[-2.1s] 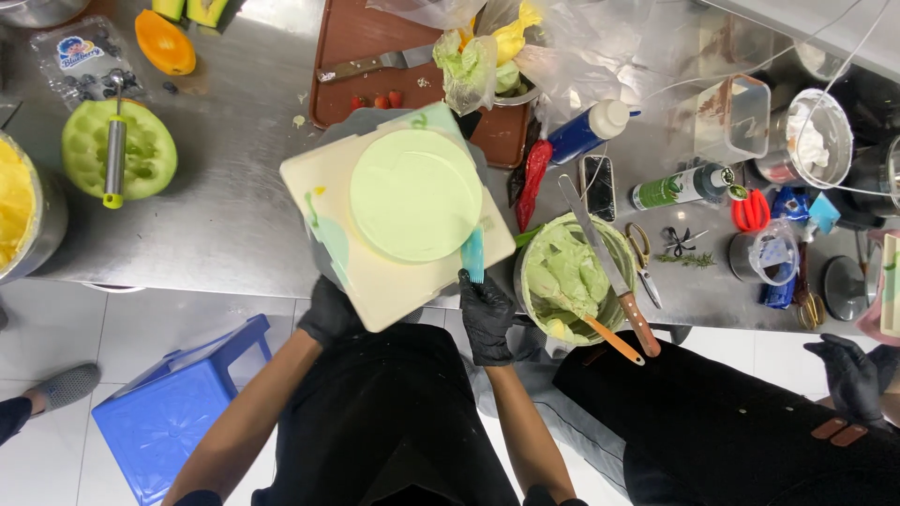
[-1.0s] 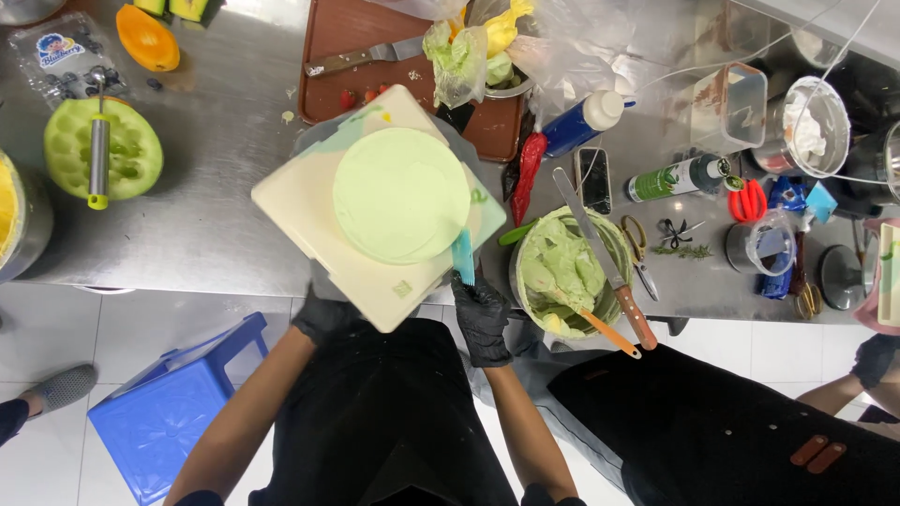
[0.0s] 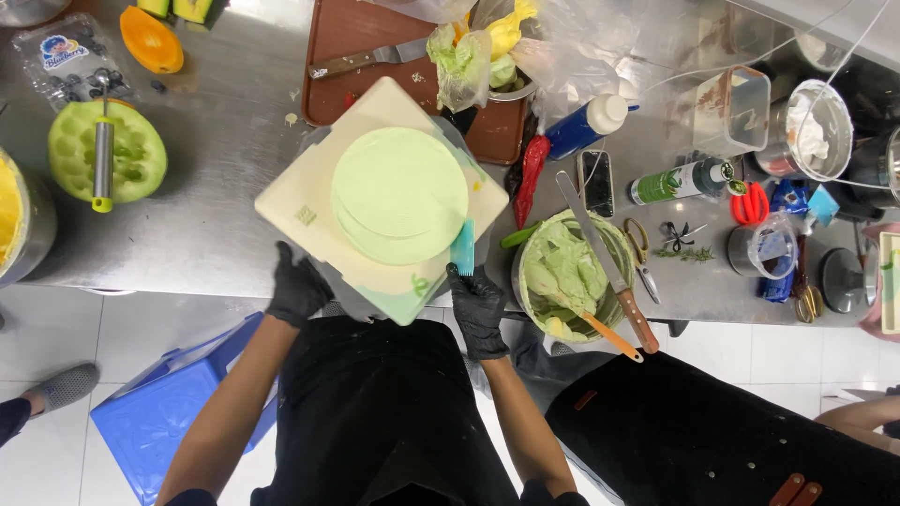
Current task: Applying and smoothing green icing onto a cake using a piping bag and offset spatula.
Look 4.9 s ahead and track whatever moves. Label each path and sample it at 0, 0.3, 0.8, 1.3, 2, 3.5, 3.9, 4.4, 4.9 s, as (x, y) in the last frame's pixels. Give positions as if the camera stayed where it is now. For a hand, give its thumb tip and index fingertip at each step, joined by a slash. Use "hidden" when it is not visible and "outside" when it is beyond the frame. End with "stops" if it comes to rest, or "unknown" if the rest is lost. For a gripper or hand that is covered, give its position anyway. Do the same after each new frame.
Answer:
green iced cake on square board and turntable: (394, 198) (394, 201) (402, 195) (394, 197) (407, 196) (389, 187) (381, 185) (392, 182) (398, 188)
blue toothed icing scraper: (463, 247) (464, 251) (464, 244) (460, 246) (468, 249) (527, 273) (597, 354) (553, 337) (526, 301)
left hand: (286, 241)/(337, 234) (355, 268)/(368, 252) (339, 259)/(376, 258) (318, 251)/(351, 245) (311, 245)/(347, 237) (397, 290)/(394, 261) (405, 297)/(412, 272) (414, 292)/(419, 260) (277, 242)/(328, 238)
right hand: (451, 270)/(457, 271) (453, 273)/(463, 261) (453, 266)/(457, 265) (449, 268)/(455, 266) (455, 270)/(462, 265) (522, 301)/(527, 302) (618, 389)/(628, 369) (564, 356)/(567, 351) (549, 300)/(566, 270)

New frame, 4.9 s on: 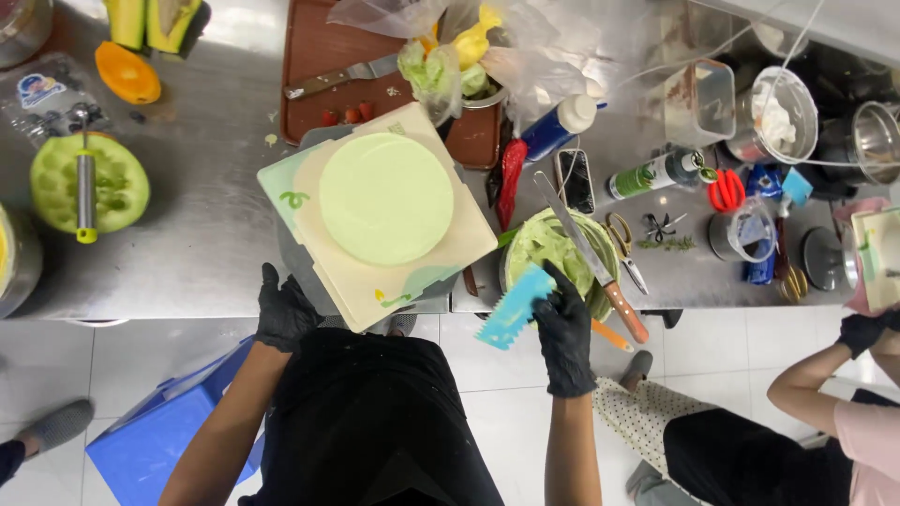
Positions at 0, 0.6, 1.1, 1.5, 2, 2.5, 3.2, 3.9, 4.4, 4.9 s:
green iced cake on square board and turntable: (384, 204) (396, 215) (391, 218) (405, 223) (392, 224) (392, 224) (385, 218) (389, 211) (398, 214) (397, 223)
blue toothed icing scraper: (515, 306) (372, 220) (387, 226) (433, 187) (429, 189) (429, 189) (372, 246) (424, 184) (446, 190) (420, 264)
left hand: (267, 264)/(318, 257) (275, 272)/(330, 267) (287, 269)/(338, 269) (262, 268)/(316, 263) (252, 269)/(311, 259) (252, 271)/(312, 269) (271, 268)/(330, 272) (244, 264)/(307, 256) (227, 255)/(291, 241) (232, 252)/(297, 235)
right hand: (537, 303)/(551, 274) (373, 193)/(383, 190) (394, 195)/(401, 188) (430, 168)/(438, 164) (430, 166)/(438, 163) (426, 172)/(435, 168) (372, 221)/(380, 211) (417, 163)/(425, 157) (447, 171)/(454, 167) (424, 242)/(438, 244)

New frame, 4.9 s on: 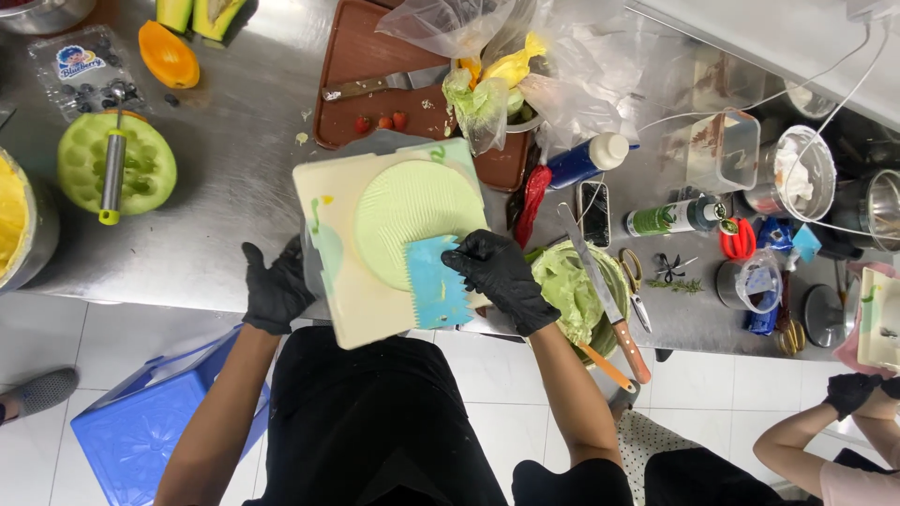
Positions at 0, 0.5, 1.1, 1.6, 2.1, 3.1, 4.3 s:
green iced cake on square board and turntable: (413, 231) (403, 225) (409, 220) (401, 221) (401, 214) (403, 215) (392, 217)
blue toothed icing scraper: (437, 281) (444, 277) (445, 267) (439, 265) (439, 256) (440, 256) (586, 319)
left hand: (244, 242)/(311, 231) (243, 241)/(307, 229) (283, 248)/(318, 255) (261, 245)/(320, 242) (239, 235)/(296, 223) (241, 228)/(300, 221) (257, 236)/(318, 241)
right hand: (445, 260)/(458, 262) (452, 252)/(466, 259) (453, 244)/(467, 250) (449, 242)/(463, 248) (451, 233)/(464, 239) (453, 234)/(467, 242) (598, 337)/(592, 333)

